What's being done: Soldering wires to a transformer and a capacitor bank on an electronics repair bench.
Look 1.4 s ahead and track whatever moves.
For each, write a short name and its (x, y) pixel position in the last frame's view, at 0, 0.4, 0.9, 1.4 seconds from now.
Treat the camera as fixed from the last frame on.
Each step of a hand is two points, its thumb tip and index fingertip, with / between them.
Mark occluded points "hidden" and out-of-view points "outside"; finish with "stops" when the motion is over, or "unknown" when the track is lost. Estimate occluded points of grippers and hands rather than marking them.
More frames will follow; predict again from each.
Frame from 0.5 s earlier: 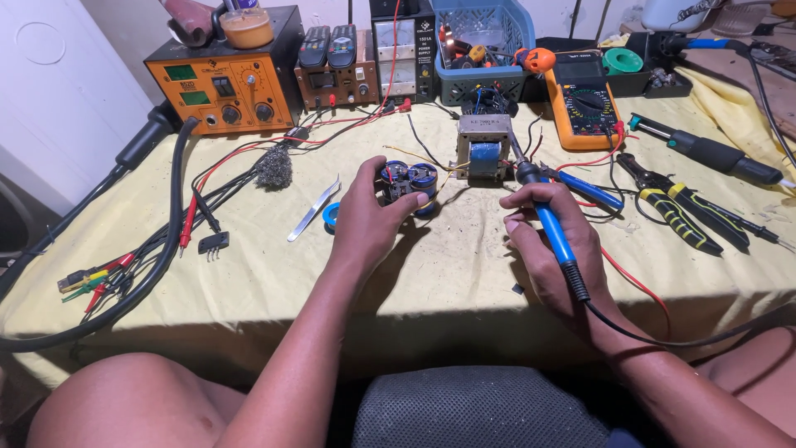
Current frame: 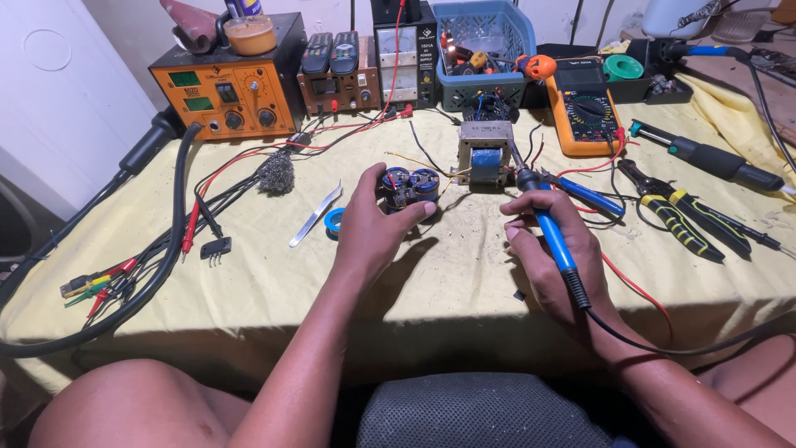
blue-handled soldering iron: (549, 225) (550, 226) (551, 227) (587, 198)
left hand: (433, 208)/(383, 168) (429, 208)/(378, 173) (390, 224)/(373, 176) (405, 227)/(370, 178)
right hand: (515, 228)/(510, 207) (519, 225)/(513, 207) (520, 223)/(513, 204) (553, 171)/(549, 138)

